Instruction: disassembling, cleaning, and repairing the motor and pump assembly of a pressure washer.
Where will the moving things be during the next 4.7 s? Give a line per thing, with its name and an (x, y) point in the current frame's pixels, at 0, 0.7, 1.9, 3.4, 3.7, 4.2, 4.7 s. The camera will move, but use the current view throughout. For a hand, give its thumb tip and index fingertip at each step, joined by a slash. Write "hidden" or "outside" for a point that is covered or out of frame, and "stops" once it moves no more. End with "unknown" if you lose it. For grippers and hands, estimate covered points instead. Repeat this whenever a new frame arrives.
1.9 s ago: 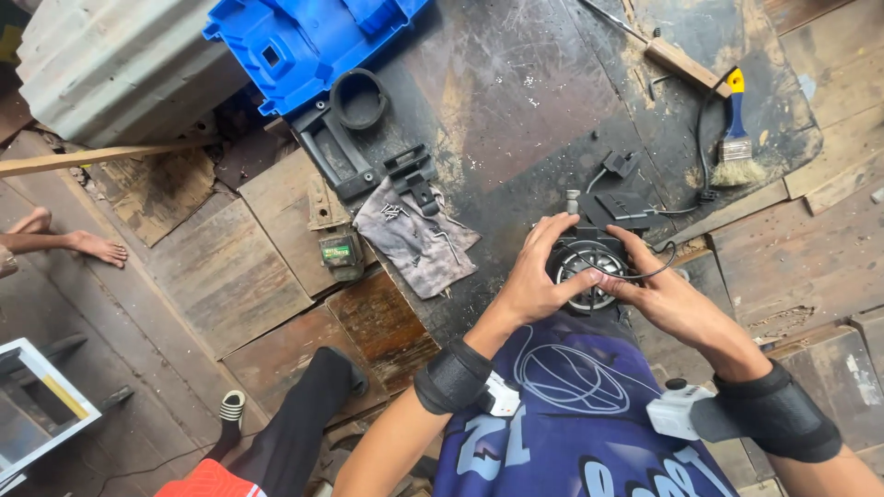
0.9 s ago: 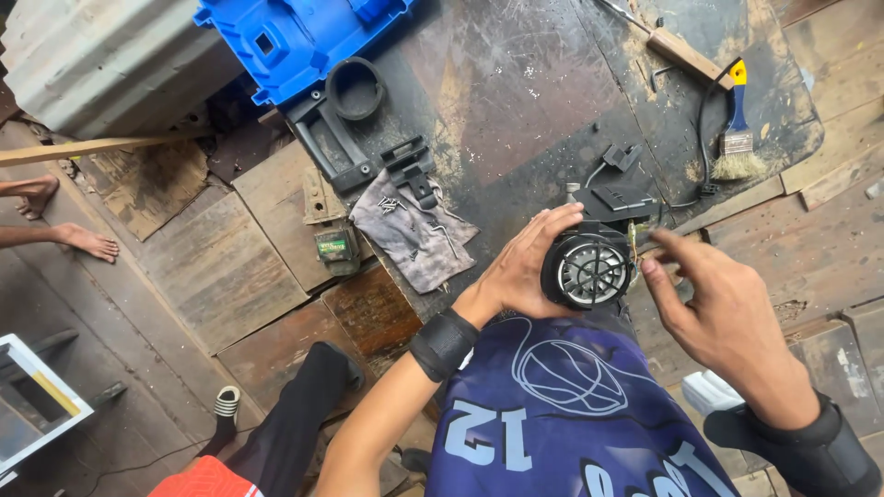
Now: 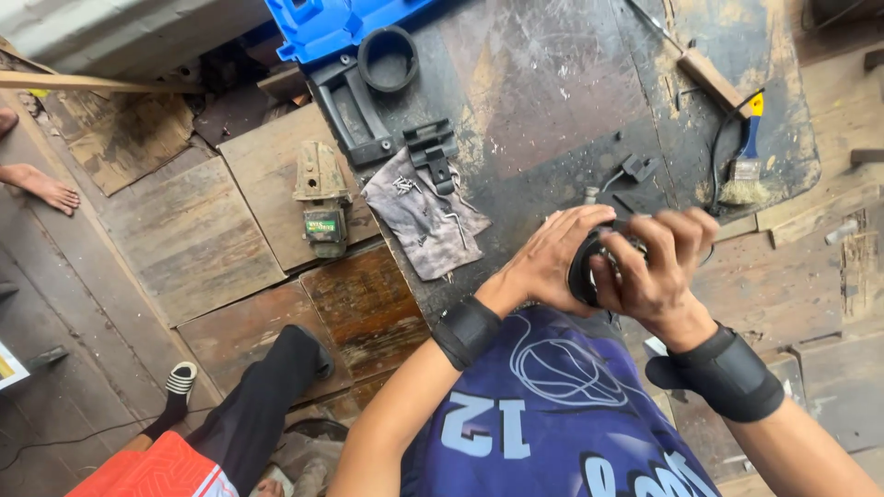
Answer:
black motor and pump assembly: (597, 260) (624, 257) (579, 249) (634, 247) stops
paintbrush with blue and yellow handle: (749, 152) (749, 152) (723, 257) (731, 138) (750, 142) stops
left hand: (601, 298)/(613, 209) (609, 323)/(614, 210) (582, 170)/(591, 180) (593, 229)/(590, 210) (609, 216)/(582, 205) (641, 283)/(627, 226) (637, 284)/(626, 223)
right hand: (596, 251)/(599, 228) (791, 207)/(801, 211) (767, 283)/(775, 251) (756, 162)/(769, 152) (781, 163)/(795, 151) (696, 248)/(700, 231) (693, 258)/(696, 241)

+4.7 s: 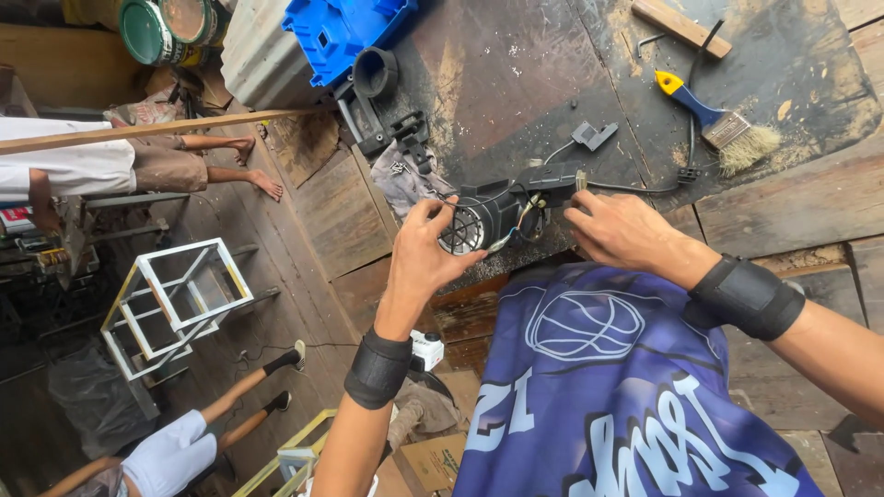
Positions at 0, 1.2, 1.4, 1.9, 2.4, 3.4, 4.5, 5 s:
black motor and pump assembly: (486, 221) (447, 167) (445, 167) (474, 180) (504, 170) (461, 125) stops
paintbrush with blue and yellow handle: (713, 120) (713, 120) (713, 120) (713, 120) (713, 120) (713, 120) (715, 105) (777, 90)
black power cord: (687, 174) (687, 174) (687, 174) (687, 174) (687, 174) (687, 174) (687, 174) (672, 135)
left hand: (480, 253)/(455, 200) (399, 144)/(391, 132) (399, 141)/(397, 137) (422, 156)/(414, 156) (457, 139)/(458, 152) (451, 112)/(422, 105) (472, 223)/(471, 212) (657, 153)/(694, 89)
right hand: (575, 235)/(575, 218) (495, 217)/(514, 144) (496, 218)/(511, 144) (535, 223)/(549, 170) (549, 224)/(577, 168) (468, 194)/(511, 177) (696, 152)/(700, 119) (703, 141)/(684, 119)

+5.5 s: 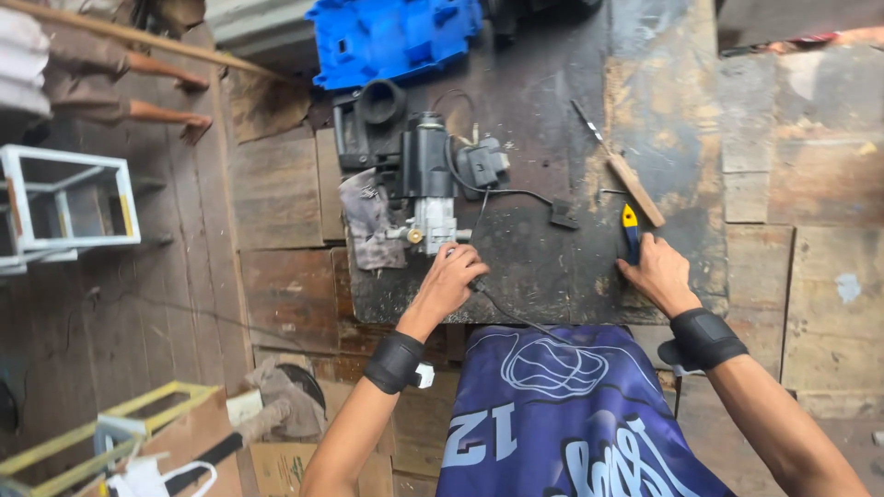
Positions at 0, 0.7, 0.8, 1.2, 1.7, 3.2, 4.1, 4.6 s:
paintbrush with blue and yellow handle: (633, 244) (649, 199) (636, 201) (577, 229) (492, 253) (561, 148) (535, 159) (553, 146)
wooden-handled screwdriver: (619, 166) (614, 179) (616, 175) (562, 197) (494, 220) (497, 199) stops
black power cord: (475, 286) (483, 250) (483, 250) (483, 250) (483, 250) (483, 250) (483, 250) hidden
left hand: (462, 280)/(482, 271) (568, 236)/(577, 204) (560, 235)/(568, 223) (504, 271)/(522, 250) (478, 283)/(485, 280) (432, 226)/(439, 239) (432, 167)/(402, 167) (434, 145)/(415, 155)
right hand: (619, 263)/(648, 245) (630, 216)/(658, 197) (628, 217)/(650, 198) (574, 239)/(586, 229) (488, 263)/(498, 252) (552, 164)/(572, 156) (518, 165)/(520, 164) (503, 161)/(504, 163)

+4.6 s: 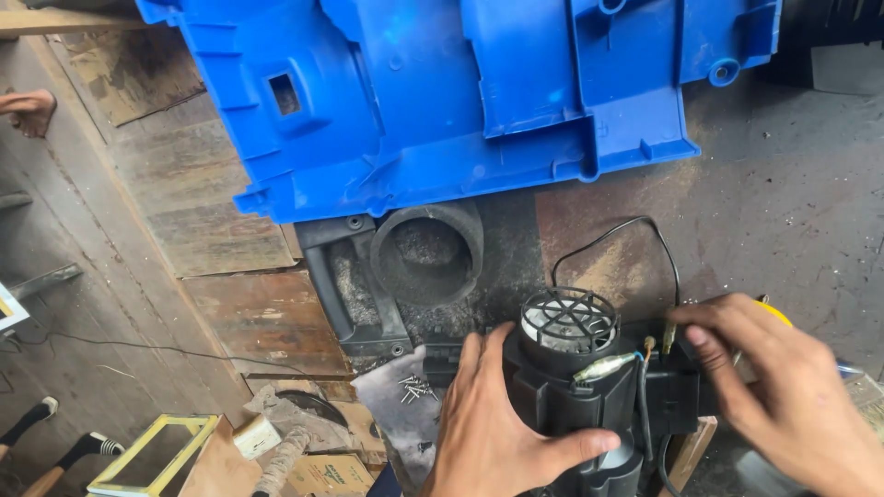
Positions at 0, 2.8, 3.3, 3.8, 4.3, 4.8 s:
black motor and pump assembly: (580, 393) outside outside outside outside outside
left hand: (610, 436)/(513, 329) outside outside outside outside outside
right hand: (706, 343)/(694, 318) outside outside outside outside outside

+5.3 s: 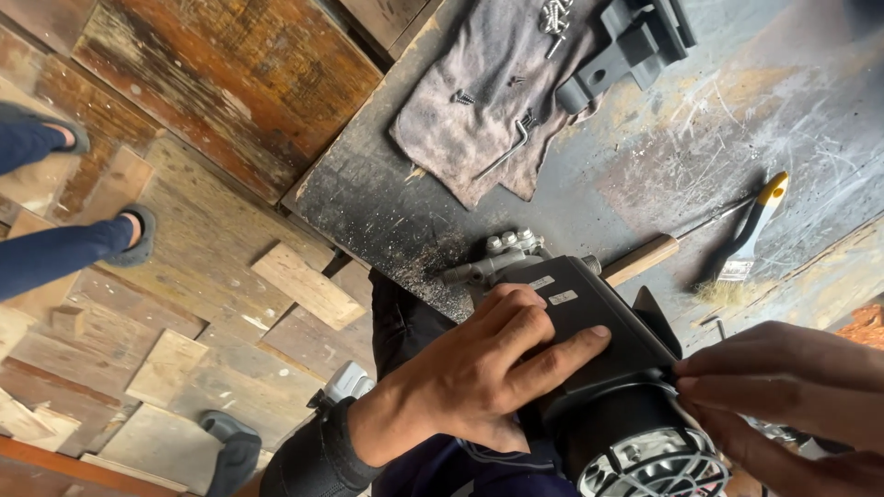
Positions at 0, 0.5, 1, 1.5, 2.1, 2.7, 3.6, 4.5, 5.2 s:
black motor and pump assembly: (608, 373) (597, 368) (596, 373) (598, 365) (581, 373) (576, 350) (542, 356) (556, 350) (582, 390)
left hand: (522, 469)/(582, 337) (527, 472)/(586, 335) (531, 479)/(582, 337) (498, 466)/(577, 331) (598, 475)/(620, 356) (642, 429)/(622, 378) (635, 437)/(651, 428) (617, 437)/(632, 420) (648, 431)/(648, 402)
right hand: (691, 424)/(677, 387) (701, 407)/(678, 387) (683, 407)/(674, 377) (688, 399)/(674, 372) (647, 418)/(647, 382) (648, 445)/(615, 411) (587, 459)/(565, 484) (601, 471)/(583, 472) (608, 473)/(619, 445)

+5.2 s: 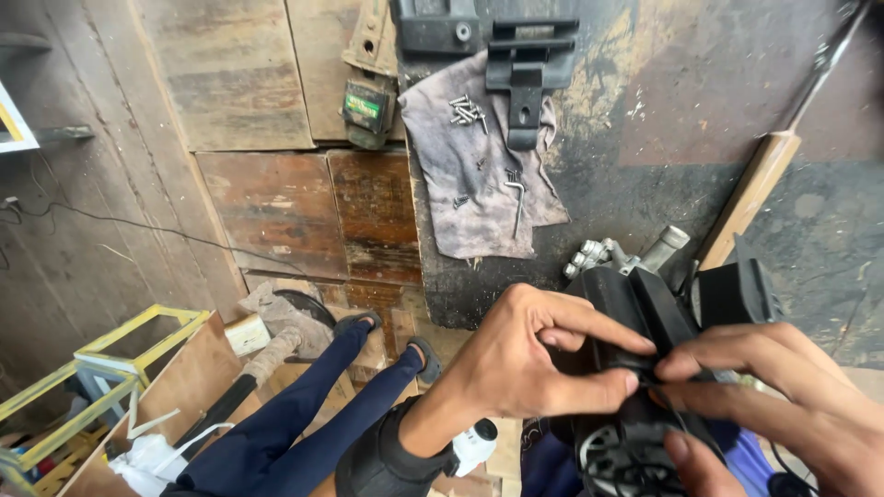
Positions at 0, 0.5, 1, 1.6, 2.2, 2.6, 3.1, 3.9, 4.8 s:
black motor and pump assembly: (628, 359) (613, 382) (614, 373) (580, 334) (604, 357) stops
dark L-shaped hex key: outside outside outside outside outside outside outside outside (789, 133)
left hand: (621, 383)/(639, 352) (577, 360)/(600, 342) (585, 344)/(617, 314) (563, 309)/(587, 271) (469, 260)/(495, 245) outside unknown
right hand: (670, 438)/(669, 404) outside (630, 488)/(644, 455) (606, 433)/(638, 373) (778, 416)/(806, 379) outside outside outside outside

